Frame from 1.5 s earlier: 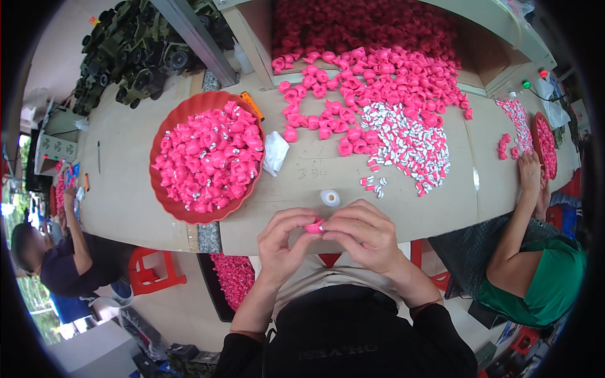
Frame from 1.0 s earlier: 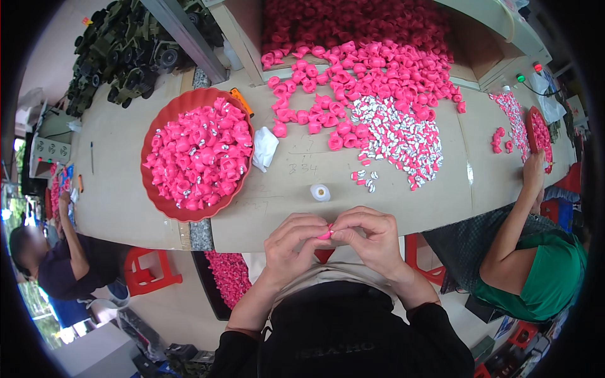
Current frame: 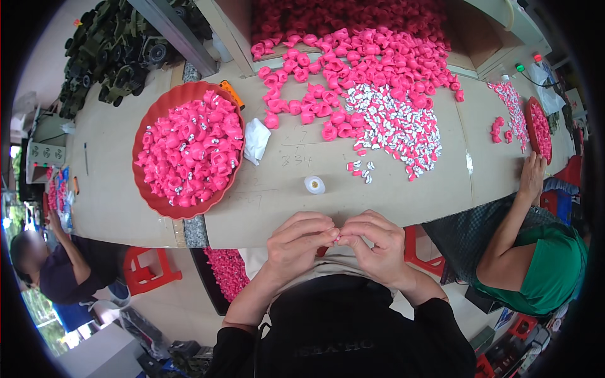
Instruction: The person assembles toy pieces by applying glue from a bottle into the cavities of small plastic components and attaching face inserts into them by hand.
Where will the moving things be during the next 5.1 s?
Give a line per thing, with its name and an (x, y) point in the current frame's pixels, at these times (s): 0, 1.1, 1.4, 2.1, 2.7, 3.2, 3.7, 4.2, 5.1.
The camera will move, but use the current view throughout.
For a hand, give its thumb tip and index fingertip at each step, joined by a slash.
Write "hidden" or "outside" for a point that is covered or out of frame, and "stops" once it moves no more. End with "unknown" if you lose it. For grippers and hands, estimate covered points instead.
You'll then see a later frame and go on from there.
small glue bottle with yellow nozzle: (315, 185) (315, 185) (315, 185) (315, 185) (315, 185) (315, 185) (338, 184) (388, 197) (370, 222)
pink plastic toy shell: (336, 237) (327, 223) (327, 222) (326, 218) (323, 218) (223, 172) hidden hidden hidden
pink plastic toy shell: (329, 132) (329, 132) (329, 132) (329, 132) (329, 132) (329, 132) (329, 132) (319, 168) (318, 209)
small pink and white face insert: hidden (332, 227) (331, 224) (322, 226) (318, 224) hidden hidden hidden hidden
left hand: (329, 236)/(337, 232) (323, 223)/(331, 213) (324, 223)/(332, 211) (318, 225)/(323, 206) (312, 220)/(322, 208) (233, 187)/(222, 169) (309, 164)/(305, 145) (316, 172)/(317, 156) (322, 220)/(321, 202)
right hand: (344, 236)/(344, 232) (337, 226)/(339, 221) (334, 224)/(337, 217) (332, 229)/(331, 220) (331, 229)/(329, 221) (343, 214)/(344, 201) (336, 194)/(341, 170) (375, 205)/(385, 180) (357, 229)/(360, 208)

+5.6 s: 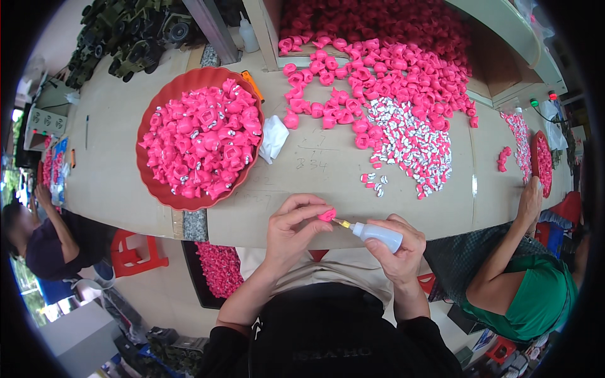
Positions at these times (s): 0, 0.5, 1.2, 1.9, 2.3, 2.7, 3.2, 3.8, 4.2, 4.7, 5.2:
small glue bottle with yellow nozzle: (380, 235) (381, 234) (371, 208) (338, 184) stops
pink plastic toy shell: (327, 215) (326, 215) (318, 218) (324, 227) (321, 225) (332, 231) (339, 238) (341, 240) (340, 245) (335, 244) (334, 225)
small pink and white face insert: (364, 178) (364, 178) (364, 178) (364, 177) (364, 196) (341, 228) (345, 236) (345, 241) (345, 244) (339, 247) (332, 237)
left hand: (328, 226)/(329, 209) (327, 225)/(328, 208) (317, 227)/(319, 214) (323, 237)/(324, 219) (323, 236)/(322, 217) (332, 240)/(333, 220) (331, 239)/(340, 229) (333, 240)/(343, 232) (331, 243)/(341, 235) (327, 241)/(338, 233) (326, 238)/(335, 215)
right hand: (364, 241)/(371, 221) (367, 238)/(373, 220) (360, 214)/(368, 194) (371, 183)/(372, 174) (366, 202)/(367, 194) (346, 233)/(346, 223) (349, 236)/(347, 229) (349, 240)/(350, 237) (350, 245)/(351, 243) (347, 247)/(347, 243) (342, 243)/(343, 230)

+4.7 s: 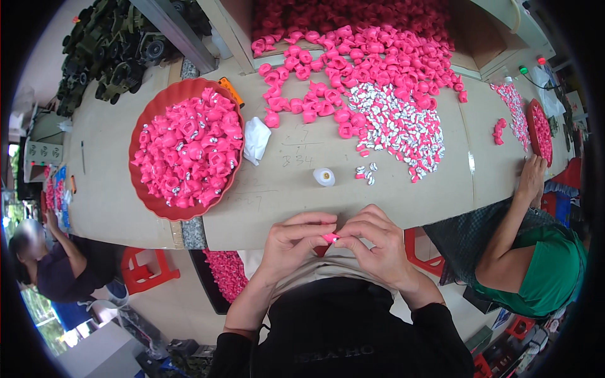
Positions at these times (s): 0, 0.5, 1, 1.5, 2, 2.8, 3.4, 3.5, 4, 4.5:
small glue bottle with yellow nozzle: (324, 177) (324, 177) (324, 177) (326, 179) (360, 208) (343, 206) (323, 217) (322, 218) (327, 224) (325, 229)
crumpled white tissue: (255, 140) (255, 140) (255, 140) (255, 140) (257, 129) (292, 168) (303, 188) (301, 191) (292, 196) (303, 202)
pink plastic toy shell: (330, 238) (326, 219) (238, 195) hidden hidden hidden hidden hidden hidden hidden
small pink and white face insert: (335, 240) (325, 231) (239, 202) hidden hidden hidden hidden hidden hidden hidden
left hand: (323, 236)/(332, 226) (321, 232)/(327, 208) (251, 211)/(238, 186) (274, 187)/(270, 170) (292, 150)/(286, 127) (286, 182)/(283, 173) (291, 201)/(295, 189) (290, 202)/(294, 189) (277, 205)/(279, 194) (291, 210)/(292, 201)
right hand: (342, 239)/(342, 236) (336, 236)/(335, 223) (353, 227)/(351, 219) (326, 194)/(333, 168) (352, 214)/(356, 196) (332, 219)/(335, 192) (322, 224)/(320, 200) (320, 227)/(318, 203) (324, 234)/(322, 213) (323, 240)/(318, 220)

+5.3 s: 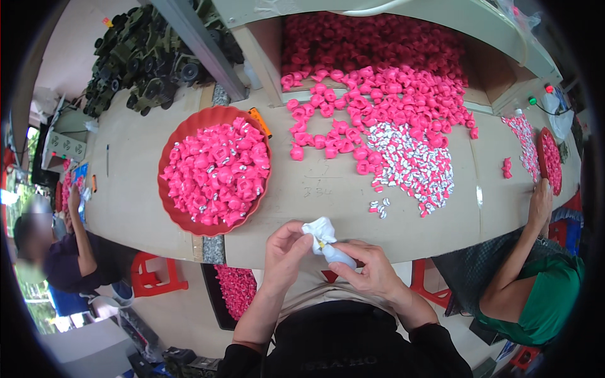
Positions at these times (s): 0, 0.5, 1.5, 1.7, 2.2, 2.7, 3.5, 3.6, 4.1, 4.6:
small glue bottle with yellow nozzle: (337, 256) (385, 239) (370, 234) (374, 240) (375, 248) (368, 250) (364, 252) (365, 252) (365, 250) (369, 236)
crumpled white tissue: (320, 232) (292, 176) stops
pink plastic toy shell: (363, 167) (363, 167) (340, 236) (328, 236) (327, 232) (323, 235) (322, 236) (322, 236) (320, 235) (318, 243)
left hand: (307, 236)/(311, 228) (296, 205)/(306, 191) (344, 246)/(344, 227) (333, 244)/(332, 224) (330, 245)/(329, 222) (332, 243)/(322, 226) (333, 244)/(324, 230) (332, 244)/(324, 230) (331, 244)/(323, 230) (325, 252)/(317, 236)
right hand: (334, 266)/(331, 247) (374, 248)/(377, 229) (352, 242)/(360, 222) (363, 248)/(371, 225) (366, 257)/(374, 235) (362, 258)/(367, 238) (358, 260)/(364, 242) (359, 260)/(365, 241) (360, 256)/(365, 238) (360, 246)/(368, 225)

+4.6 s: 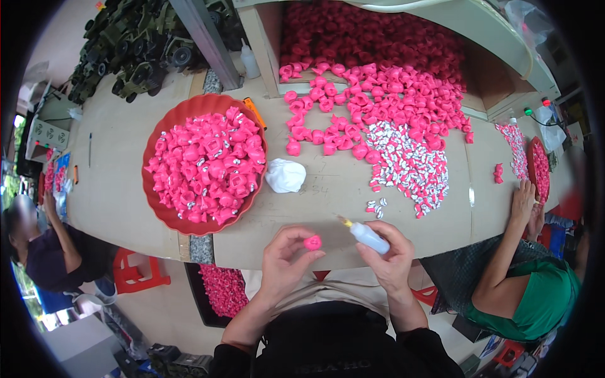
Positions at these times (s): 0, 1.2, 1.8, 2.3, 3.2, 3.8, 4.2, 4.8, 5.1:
small glue bottle with yellow nozzle: (369, 237) (330, 211) (330, 211) (330, 211) (330, 211) (330, 211) (330, 211) (379, 219) (394, 233)
pink plastic toy shell: (313, 243) (329, 248) (337, 247) (344, 252) (340, 254) (333, 252) hidden hidden hidden
pink plastic toy shell: (293, 147) (293, 147) (293, 147) (293, 147) (293, 147) (293, 147) (293, 147) (311, 160) (322, 168)
small pink and white face insert: hidden (378, 202) (345, 246) (348, 249) (340, 247) (332, 245) hidden hidden hidden
left hand: (320, 252)/(312, 235) (331, 258)/(330, 239) (340, 253)/(336, 237) (343, 256)/(345, 244) (334, 255)/(334, 236) (325, 253)/(329, 238) (202, 201)/(193, 185) (301, 153)/(302, 141) (316, 188)/(323, 166)
right hand: (356, 246)/(365, 225) (383, 206)/(382, 200) (348, 250)/(348, 243) (348, 251)/(348, 245) (347, 262)/(348, 248) (353, 253)/(353, 247) (356, 235)/(363, 221) (363, 224)/(371, 207) (375, 236)/(384, 213)

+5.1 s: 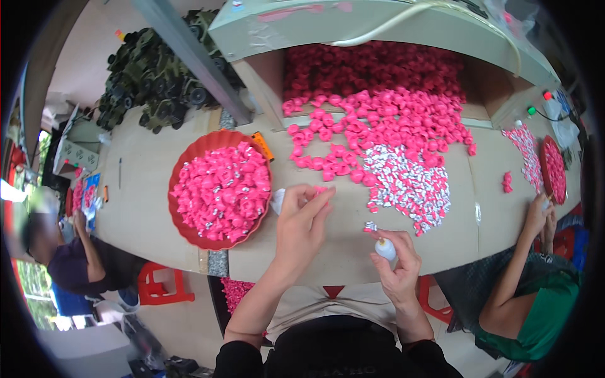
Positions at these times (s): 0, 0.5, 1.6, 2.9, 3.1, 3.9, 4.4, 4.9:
small glue bottle with yellow nozzle: (386, 249) (371, 261) (360, 267) (334, 233) stops
pink plastic toy shell: (320, 191) (323, 247) (322, 249) (323, 266) (334, 264) (328, 263) (333, 265) (341, 270)
small pink and white face insert: hidden hidden (367, 227) (367, 227) (367, 227) (356, 236) (342, 263) (348, 269)
left hand: (318, 209)/(322, 189) (328, 255)/(328, 239) (331, 258)/(328, 244) (328, 275)/(326, 260) (337, 274)/(333, 258) (333, 273)/(328, 258) (339, 274)/(337, 258) (338, 273)/(345, 262)
right hand: (374, 253)/(381, 231) (365, 269)/(374, 249) (357, 275)/(364, 256) (369, 241)/(375, 228) (373, 235)/(376, 225) (363, 243)/(366, 237) (351, 271)/(350, 263) (350, 275)/(349, 269)

